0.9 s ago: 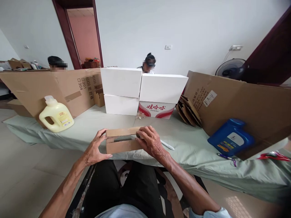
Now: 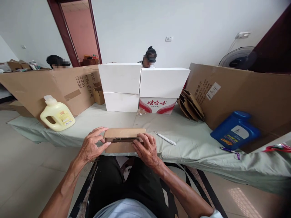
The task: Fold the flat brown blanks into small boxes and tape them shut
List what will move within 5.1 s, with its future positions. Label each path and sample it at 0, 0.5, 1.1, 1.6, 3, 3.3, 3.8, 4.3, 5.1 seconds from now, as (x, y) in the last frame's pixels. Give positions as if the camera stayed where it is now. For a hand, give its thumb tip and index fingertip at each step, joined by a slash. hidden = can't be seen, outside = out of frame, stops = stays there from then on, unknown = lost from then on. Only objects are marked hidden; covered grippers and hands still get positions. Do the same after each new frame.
small brown cardboard box: (125, 140) (125, 140) (126, 134) (126, 133) (126, 132) (126, 132) (124, 137) stops
left hand: (109, 140)/(103, 145) (108, 133)/(105, 140) (118, 134)/(121, 133) (126, 132)/(129, 133) (128, 135)/(128, 136) (123, 123)/(125, 120) (118, 129)/(121, 126) (121, 133)/(126, 131) (117, 134)/(119, 139)
right hand: (135, 142)/(133, 142) (135, 147)/(132, 146) (135, 132)/(133, 135) (135, 132)/(133, 135) (135, 129)/(134, 134) (134, 131)/(132, 122) (131, 141)/(129, 134) stops

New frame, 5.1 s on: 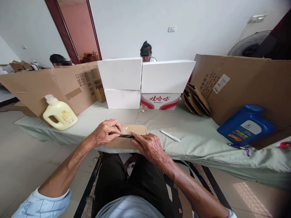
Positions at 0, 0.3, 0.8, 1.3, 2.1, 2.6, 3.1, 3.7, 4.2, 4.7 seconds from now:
small brown cardboard box: (126, 136) (126, 136) (127, 135) (126, 135) (129, 134) (132, 134) (134, 134) (131, 133) (130, 132) (129, 129)
crumpled wad of clear tape: (144, 109) (144, 109) (144, 109) (144, 109) (144, 109) (148, 108) (147, 109) (144, 115) stops
left hand: (118, 132)/(120, 137) (118, 130)/(117, 135) (122, 125)/(120, 129) (129, 121)/(126, 122) (140, 104)/(139, 105) (145, 109)/(145, 112) (146, 113)/(144, 112) (143, 101)/(144, 102) (145, 102)/(145, 103) (117, 125)/(120, 123)

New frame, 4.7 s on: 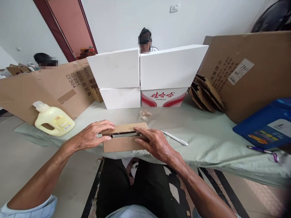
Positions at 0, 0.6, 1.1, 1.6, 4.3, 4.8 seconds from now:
small brown cardboard box: (125, 137) (125, 139) (126, 138) (123, 141) (195, 99) (195, 97)
left hand: (110, 135)/(115, 131) (108, 130)/(115, 131) (116, 129)/(117, 132) (111, 145)/(116, 131) (120, 135)/(119, 134) (117, 131)/(117, 130)
right hand: (137, 138)/(133, 128) (138, 135)/(136, 138) (135, 133)/(135, 136) (131, 156)/(133, 153) (195, 105)/(199, 103) unknown

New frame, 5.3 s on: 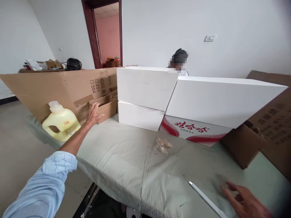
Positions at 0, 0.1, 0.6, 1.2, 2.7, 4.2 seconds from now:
small brown cardboard box: (104, 109) (104, 109) (92, 129) (126, 168) (143, 190) (139, 193)
white utility knife: (206, 199) (206, 199) (206, 199) (206, 199) (206, 199) (172, 175)
left hand: (103, 115)/(100, 105) (103, 113)/(102, 109) (86, 130)/(87, 133) (101, 171)/(103, 172) (113, 169)/(113, 181) (114, 195)/(110, 169)
right hand: (220, 191)/(220, 188) (213, 197)/(214, 192) (206, 200)/(204, 199) (165, 179)/(167, 160) unknown

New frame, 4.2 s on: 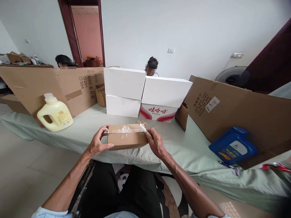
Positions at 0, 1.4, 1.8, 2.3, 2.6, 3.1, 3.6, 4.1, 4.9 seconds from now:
small brown cardboard box: (127, 136) (126, 136) (126, 136) (126, 135) (129, 137) (126, 136) (126, 137) (126, 136) (129, 153)
white utility knife: (144, 129) (131, 136) (130, 134) (130, 130) (144, 129) (165, 139) (168, 144) (171, 151) (171, 151)
left hand: (113, 143)/(108, 133) (111, 139)/(110, 134) (114, 144)/(111, 133) (116, 146)/(112, 132) (115, 148)/(111, 130) (112, 146)/(111, 127) (108, 148)/(112, 126) (110, 133)/(110, 128) (113, 152)/(114, 156)
right hand: (147, 131)/(147, 136) (135, 137)/(137, 139) (133, 135)/(137, 138) (133, 129)/(138, 133) (146, 127)/(149, 129) (168, 139)/(168, 143) (152, 135)/(151, 129) (138, 133)/(138, 129) (134, 163)/(139, 165)

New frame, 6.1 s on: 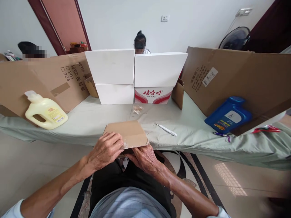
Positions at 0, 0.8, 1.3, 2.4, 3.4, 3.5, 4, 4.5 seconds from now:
left hand: (122, 146)/(122, 147) (125, 144)/(123, 150) (122, 134)/(119, 140) (125, 146)/(123, 152) (124, 145)/(125, 145) (123, 144)/(125, 146) (124, 145)/(122, 152) (121, 141)/(119, 147)
right hand: (127, 153)/(129, 149) (134, 145)/(127, 158) (134, 144)/(125, 159) (133, 146)/(125, 162) stops

